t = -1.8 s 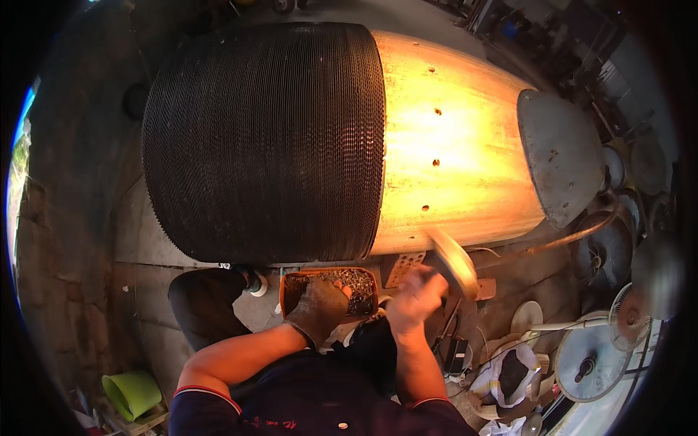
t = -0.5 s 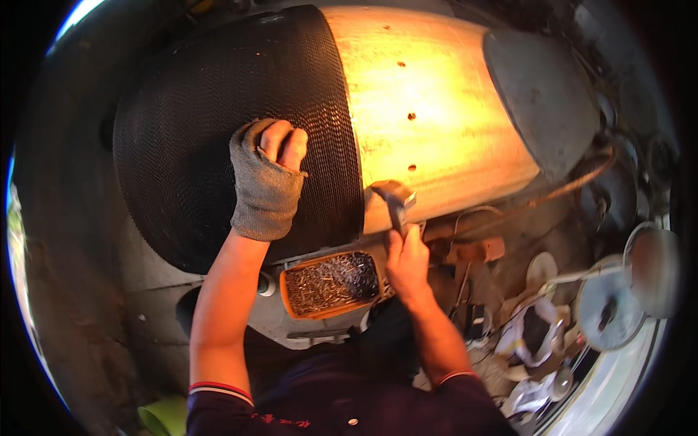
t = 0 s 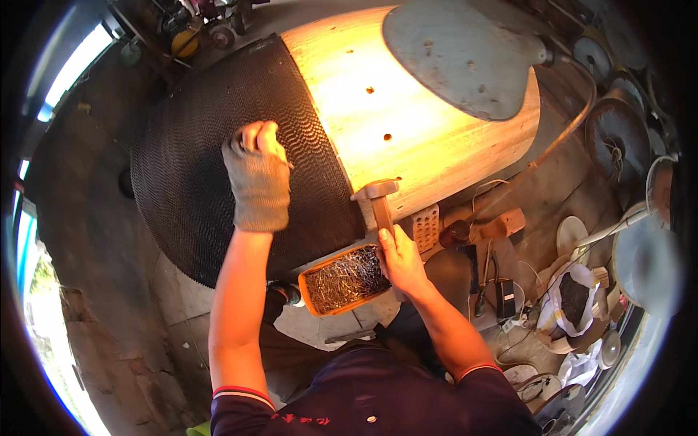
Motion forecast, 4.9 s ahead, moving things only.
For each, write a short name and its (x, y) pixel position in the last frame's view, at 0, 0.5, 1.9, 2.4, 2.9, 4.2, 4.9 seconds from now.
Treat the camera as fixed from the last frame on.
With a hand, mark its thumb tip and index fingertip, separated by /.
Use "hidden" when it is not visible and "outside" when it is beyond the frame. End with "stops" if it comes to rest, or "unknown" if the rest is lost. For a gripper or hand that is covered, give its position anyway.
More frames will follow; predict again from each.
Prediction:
steel hammer with wooden handle: (380, 199) (389, 203) (389, 198) (412, 210) (403, 187) (456, 216) (407, 216)
large wooden roller half wrapped in black toothed strips: (316, 144) (314, 139) (314, 139) (314, 139) (314, 139) (315, 129) (313, 137)
left hand: (275, 142)/(276, 127) (344, 197)/(345, 171) (347, 295)/(344, 293) (359, 291)/(353, 284) (325, 215)/(326, 196) (296, 155)/(293, 128) (264, 119)/(267, 102)
right hand: (383, 231)/(383, 243) (396, 232)/(400, 229) (394, 229)/(398, 229) (400, 233)/(401, 231) (401, 222)/(400, 232) (410, 229)/(415, 222) (390, 225)/(397, 212)

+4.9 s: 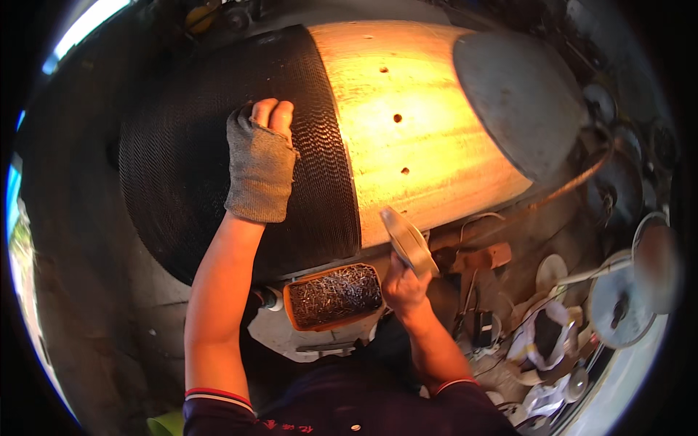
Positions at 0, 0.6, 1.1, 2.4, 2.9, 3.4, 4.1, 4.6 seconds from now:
steel hammer with wooden handle: (408, 243) (388, 219) (389, 214) (382, 209) (441, 242) (387, 210) (387, 213) (388, 223)
left hand: (279, 119)/(287, 101) (341, 202)/(351, 168) (349, 201)/(346, 158) (343, 312)/(341, 310) (351, 300)/(350, 296) (297, 181)/(304, 167) (282, 160)/(290, 144) (344, 203)/(353, 184)
right hand: (389, 250)/(398, 238) (389, 253)/(395, 248) (388, 243)/(394, 241) (390, 246)/(392, 244) (407, 260)/(406, 251) (390, 244)/(396, 232) (388, 242)/(396, 238) (391, 257)/(395, 257)

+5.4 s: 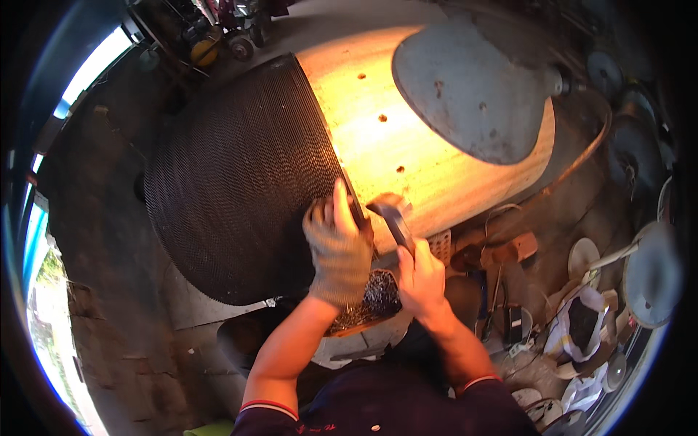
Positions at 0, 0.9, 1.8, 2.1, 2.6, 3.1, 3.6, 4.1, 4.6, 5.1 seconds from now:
steel hammer with wooden handle: (393, 216) (391, 209) (455, 243) (457, 253) (403, 219) (392, 232) (393, 230) (387, 221) (358, 288) (332, 307)
large wooden roller half wrapped in black toothed strips: (327, 158) (327, 158) (327, 158) (327, 158) (333, 158) (333, 171) stops
left hand: (359, 223)/(343, 188) (359, 308)/(357, 304) (377, 315)/(372, 308) (348, 273)/(345, 266) (298, 194)/(300, 179) (313, 199)/(312, 180) (351, 224)/(352, 192) (360, 217)/(350, 190) (268, 250)/(317, 240) (283, 265)/(327, 264)
right hand: (399, 251)/(408, 250) (396, 247)/(402, 246) (411, 258)/(415, 251) (408, 253)/(412, 244) (401, 251)/(406, 240) (400, 262)/(406, 257) (398, 261)/(404, 256) (404, 255)/(407, 249) (343, 328)/(347, 317) (334, 346)/(339, 335)

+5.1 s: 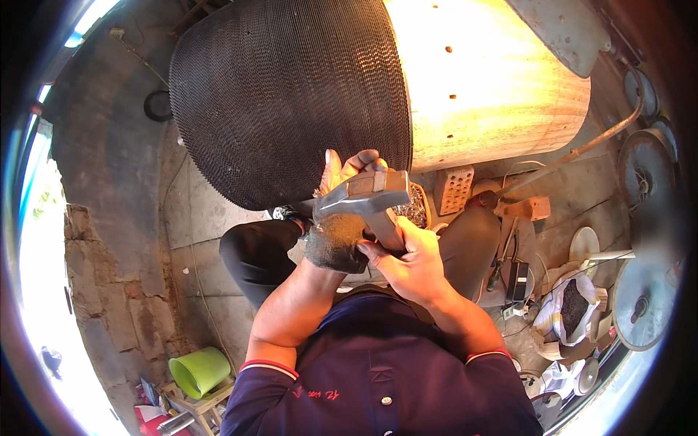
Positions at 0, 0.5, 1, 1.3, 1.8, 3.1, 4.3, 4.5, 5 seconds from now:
steel hammer with wooden handle: (370, 202) (344, 237) (385, 247) (382, 271) (374, 265) (333, 286) (362, 264) (413, 244) (453, 181)
left hand: (319, 154)/(369, 156) (320, 178)/(358, 185) (330, 193)/(365, 198) (327, 193)/(361, 198) (347, 218)/(366, 219) (292, 216)/(331, 218) (346, 236)/(354, 227) (369, 224)/(366, 219) (368, 217)/(362, 215)
right hand: (364, 247)/(373, 235) (354, 273)/(357, 260) (364, 284)/(369, 281) (352, 303)/(366, 282) (364, 289)/(374, 279) (324, 325)/(340, 309) (365, 304)/(372, 293) (402, 284)/(411, 272) (444, 211)/(447, 202)

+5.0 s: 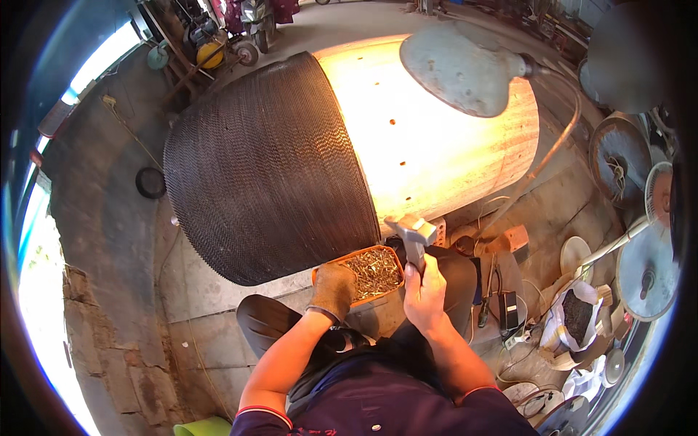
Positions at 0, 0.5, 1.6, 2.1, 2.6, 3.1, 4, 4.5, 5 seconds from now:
steel hammer with wooden handle: (413, 238) (419, 210) (429, 201) (427, 197) (425, 198) (398, 189) (395, 187) (422, 201) (397, 184)
left hand: (350, 283)/(345, 281) (352, 283)/(350, 282) (302, 167)/(308, 151) (301, 163)/(306, 146) (301, 156)/(306, 141) (301, 156)/(303, 140) (298, 144)/(301, 132) (296, 140)/(298, 127) (295, 139)/(296, 126)
right hand: (409, 265)/(412, 257) (410, 237)/(412, 237) (422, 231)/(425, 224) (412, 222)/(417, 220) (415, 228)/(415, 228) (405, 218)/(408, 221) (405, 217)/(407, 214) (408, 225)/(411, 211) (405, 212)/(407, 203)

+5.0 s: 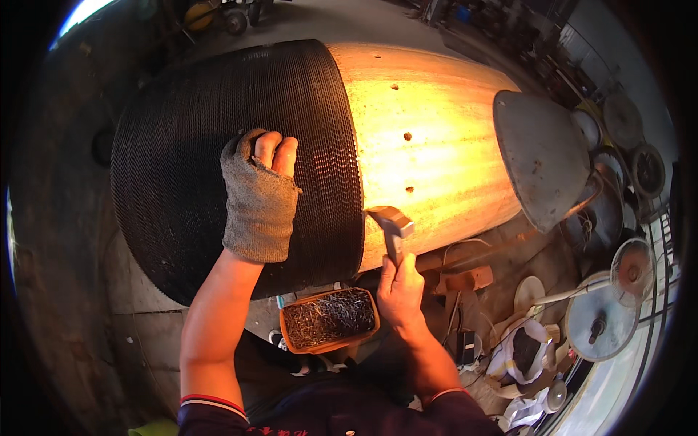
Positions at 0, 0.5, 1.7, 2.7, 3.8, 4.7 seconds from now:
steel hammer with wooden handle: (393, 229) (430, 264) (387, 238) (385, 234) (447, 274) (411, 237)
left hand: (285, 155)/(291, 140) (275, 151)/(284, 131) (352, 225)/(360, 186) (329, 333)/(329, 325) (304, 221)/(320, 200) (290, 176)/(300, 159)
right hand: (396, 263)/(400, 252) (400, 275)/(404, 263) (384, 279)/(392, 268) (388, 273)/(394, 259) (409, 287)/(407, 280) (403, 272)/(405, 268)

